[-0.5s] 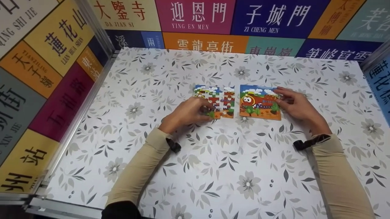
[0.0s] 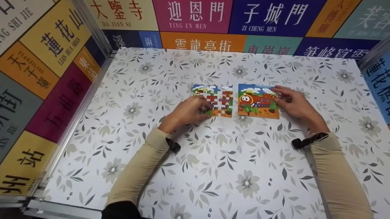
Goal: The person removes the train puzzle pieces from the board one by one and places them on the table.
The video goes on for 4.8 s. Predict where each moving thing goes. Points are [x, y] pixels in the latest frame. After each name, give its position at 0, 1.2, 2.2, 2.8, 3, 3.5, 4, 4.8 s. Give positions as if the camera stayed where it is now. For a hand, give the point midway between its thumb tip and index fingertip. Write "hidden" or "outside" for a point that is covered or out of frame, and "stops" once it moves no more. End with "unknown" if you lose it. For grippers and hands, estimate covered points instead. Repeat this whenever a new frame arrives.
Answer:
green and orange corner puzzle piece: [207, 112] [248, 110] [246, 110] stops
left hand: [215, 111] [253, 109] [253, 105] [253, 104] [252, 104] [249, 110] [246, 101] [216, 98]

